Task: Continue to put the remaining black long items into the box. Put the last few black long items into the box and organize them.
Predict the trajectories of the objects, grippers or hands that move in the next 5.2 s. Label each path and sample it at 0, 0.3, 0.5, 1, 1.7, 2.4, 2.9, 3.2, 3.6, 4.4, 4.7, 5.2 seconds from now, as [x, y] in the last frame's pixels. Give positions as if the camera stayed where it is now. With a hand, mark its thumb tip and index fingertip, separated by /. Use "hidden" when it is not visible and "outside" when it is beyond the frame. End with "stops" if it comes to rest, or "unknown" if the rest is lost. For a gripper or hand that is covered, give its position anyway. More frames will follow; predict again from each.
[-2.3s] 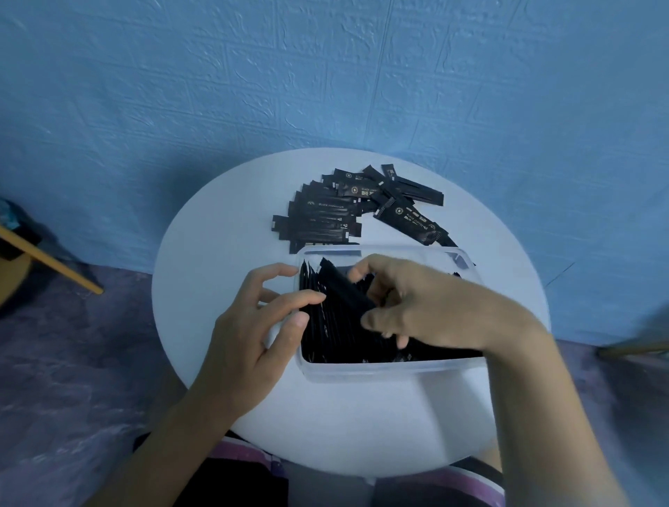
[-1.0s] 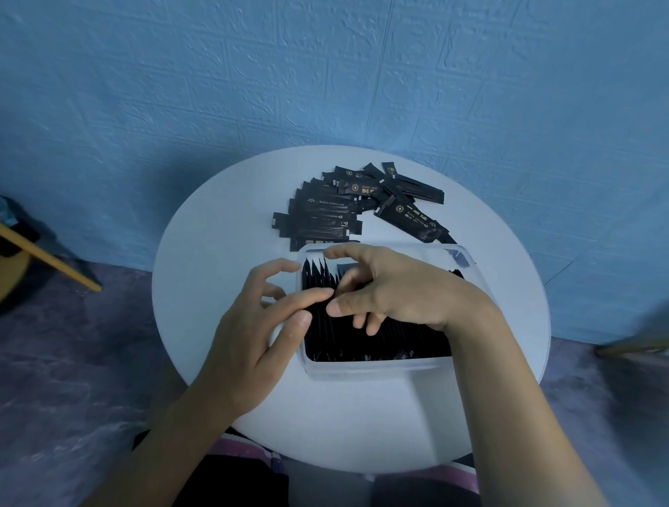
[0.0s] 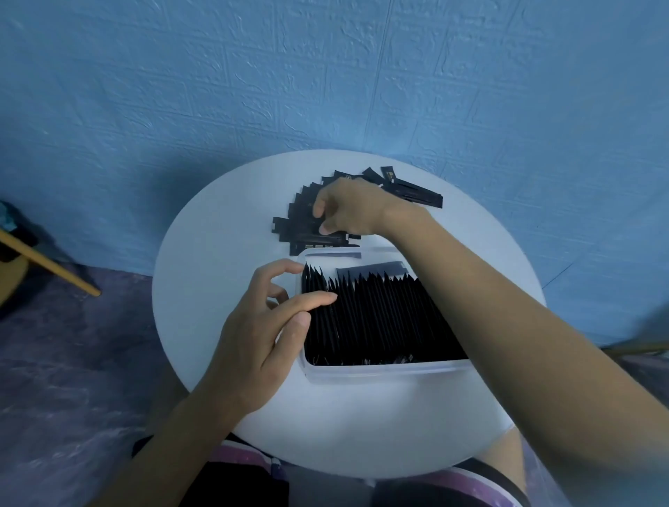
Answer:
long black sachet: [309, 227] [317, 224] [324, 201] [345, 303] [339, 311] hidden hidden hidden hidden hidden hidden hidden
black sachet with gold lettering: [325, 250] [325, 250] [325, 250] [325, 250] [325, 250] [325, 250] [325, 250] [325, 250] [330, 252] [366, 269] [366, 245] [369, 266]
left hand: [301, 304]/[330, 294] [300, 301]/[328, 293] [300, 303]/[328, 293] [301, 303]/[328, 288] [301, 304]/[330, 282] [302, 302]/[330, 290] [325, 330]/[353, 310] [324, 331]/[351, 323] [320, 325]/[349, 319] stops
right hand: [321, 230]/[316, 217] [327, 242]/[322, 225] [331, 213]/[338, 205] [328, 309]/[350, 297] [334, 299]/[342, 297] [333, 272]/[334, 263] [332, 295]/[328, 281] [367, 229]/[358, 230] [344, 249]/[345, 243] [378, 271]/[378, 262] [378, 242]/[382, 243] [382, 276]/[380, 261]

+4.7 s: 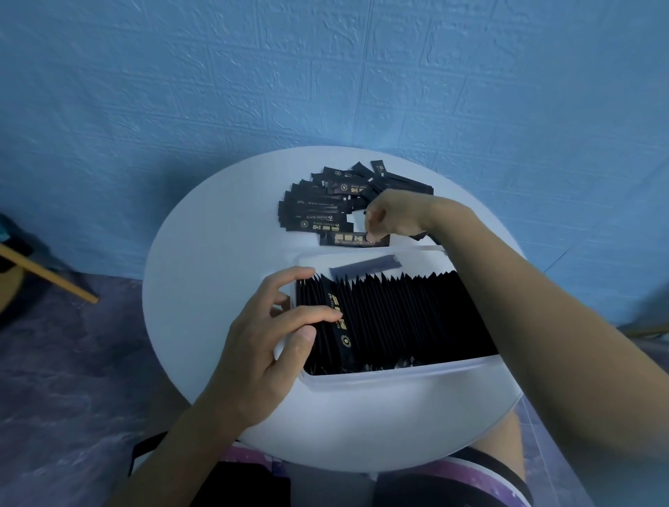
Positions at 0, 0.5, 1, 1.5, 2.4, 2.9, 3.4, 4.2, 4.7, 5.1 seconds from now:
black sachet with gold lettering: [354, 239] [358, 261] [356, 242] [364, 187] [343, 302] [340, 305] [340, 306] hidden hidden hidden
long black sachet: [365, 267] [367, 266] [357, 245] [367, 192] [345, 305] [343, 308] [342, 309] hidden hidden hidden
left hand: [307, 321]/[335, 317] [306, 319]/[335, 317] [306, 319]/[335, 317] [306, 318]/[335, 315] [305, 317]/[331, 302] [306, 317]/[336, 302] [307, 315]/[337, 301] [305, 315]/[335, 301] [314, 319]/[343, 304] [312, 318]/[341, 306]
right hand: [368, 237]/[373, 237] [374, 271]/[372, 255] [362, 259]/[366, 240] [362, 212]/[365, 208] [340, 309]/[340, 282] [346, 305]/[339, 283] [348, 310]/[339, 279] [332, 292]/[326, 274] [350, 291]/[347, 288] [352, 314]/[361, 320]

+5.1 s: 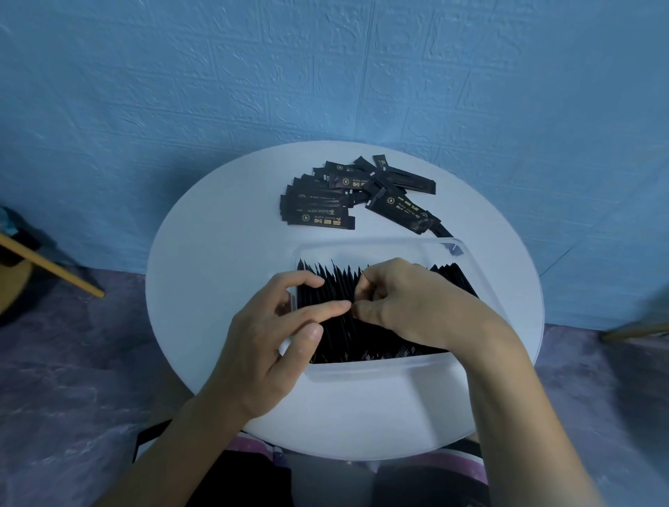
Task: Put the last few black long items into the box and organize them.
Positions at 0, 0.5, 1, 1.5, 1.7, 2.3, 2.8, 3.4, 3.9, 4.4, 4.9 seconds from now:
small bunch of black sachets: [398, 211] [398, 211] [399, 207] [398, 183] [379, 225] [362, 292] [365, 295] hidden hidden hidden hidden
left hand: [311, 306]/[340, 296] [311, 301]/[339, 287] [308, 288]/[336, 275] [309, 287]/[336, 274] [309, 290]/[336, 275] [327, 304]/[349, 289] [342, 294]/[367, 280] [331, 297]/[360, 284] stops
right hand: [352, 305]/[360, 310] [348, 300]/[356, 303] [398, 213]/[403, 202] [394, 184]/[404, 180] [371, 221]/[381, 214] [359, 291]/[363, 280] [366, 290]/[371, 289] [367, 288]/[378, 298] [372, 290]/[382, 309] [371, 292]/[376, 301] [370, 298]/[377, 304]

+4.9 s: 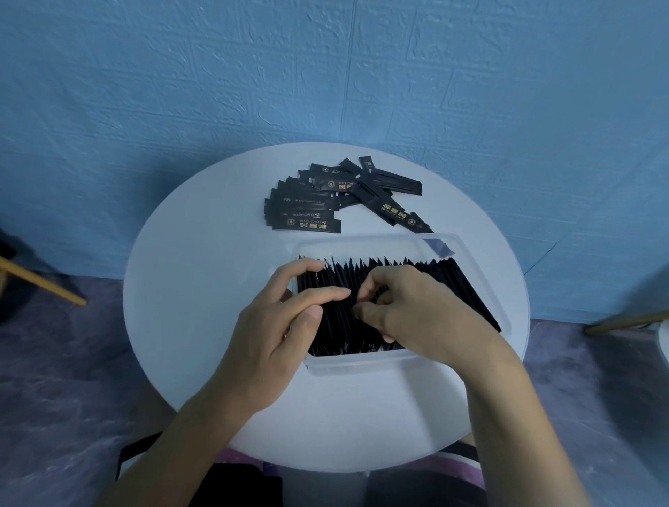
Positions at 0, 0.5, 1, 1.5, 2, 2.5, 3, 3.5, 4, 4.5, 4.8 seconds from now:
small bunch of black sachets: [401, 214] [401, 214] [409, 220] [428, 190] [367, 302] [371, 300] [361, 288] [357, 292] [358, 299] [358, 298] hidden
left hand: [313, 303]/[345, 290] [312, 301]/[345, 290] [308, 299]/[341, 288] [309, 297]/[342, 287] [308, 297]/[341, 284] [307, 297]/[341, 284] [308, 297]/[342, 285] [308, 297]/[341, 287] [311, 298]/[335, 285] [305, 299]/[320, 276] [308, 305]/[321, 287]
right hand: [356, 305]/[363, 310] [386, 233]/[395, 241] [411, 223]/[440, 224] [431, 189]/[429, 180] [349, 289]/[356, 276] [359, 277]/[363, 276] [345, 263]/[357, 274] [334, 266]/[355, 280] [351, 278]/[357, 293] [351, 278]/[362, 295] [345, 278]/[363, 297]

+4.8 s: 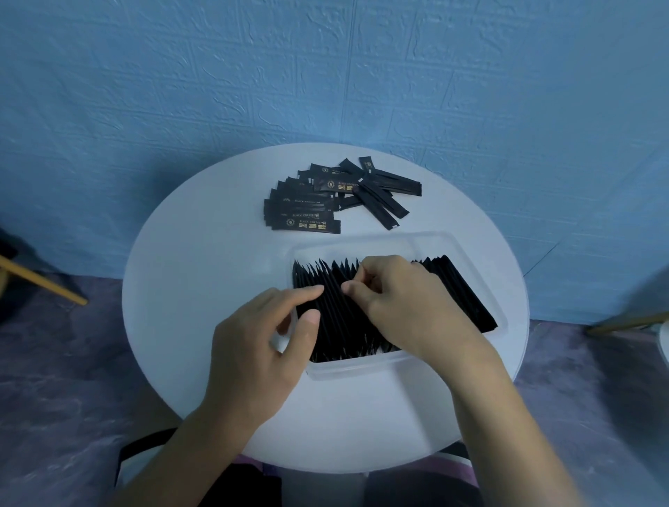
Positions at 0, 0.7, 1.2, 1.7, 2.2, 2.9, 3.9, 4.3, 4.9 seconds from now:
clear plastic box: [389, 303] [386, 307] [387, 306] [382, 305] [366, 290] [370, 294] [370, 294] [378, 305] [379, 310]
small bunch of black sachets: [306, 224] [306, 224] [306, 224] [306, 224] [306, 224] [301, 213] [353, 291] [349, 298] [343, 308]
left hand: [306, 305]/[319, 288] [320, 306]/[337, 292] [324, 310]/[339, 301] [324, 306]/[347, 304] [289, 288]/[319, 286] [288, 288]/[318, 286] [301, 302]/[332, 295] [321, 314]/[346, 298] [315, 310]/[336, 300]
right hand: [344, 279]/[361, 298] [349, 294]/[363, 315] [355, 310]/[362, 318] [348, 305]/[352, 315] [322, 204]/[321, 205] [317, 216]/[315, 209] [340, 301]/[363, 297] [335, 312]/[371, 322] [344, 297]/[358, 308]

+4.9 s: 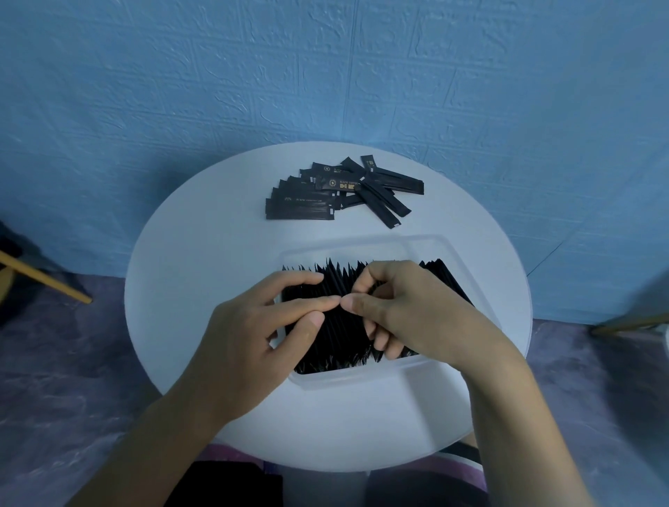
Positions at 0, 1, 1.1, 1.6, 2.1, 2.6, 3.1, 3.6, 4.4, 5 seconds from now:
clear plastic box: [379, 309] [378, 309] [379, 308] [378, 301] [378, 301] [378, 301] [378, 301] [383, 294] [362, 286] [354, 284]
small bunch of black sachets: [383, 204] [383, 204] [383, 204] [383, 204] [379, 203] [381, 206] [364, 231] [355, 274] [324, 273] [314, 267]
left hand: [314, 309]/[336, 299] [327, 316]/[348, 301] [335, 323]/[355, 310] [325, 320]/[351, 320] [316, 314]/[346, 316] [316, 313]/[346, 315] [315, 312]/[347, 315] [324, 302]/[355, 301] [305, 286]/[338, 278] [295, 284]/[331, 280]
right hand: [344, 296]/[358, 307] [359, 311]/[353, 314] [361, 312]/[357, 315] [383, 217]/[380, 223] [370, 216]/[390, 202] [390, 204]/[395, 209] [378, 242]/[369, 234] [361, 288]/[357, 267] [354, 184]/[351, 184] [319, 213]/[329, 169]

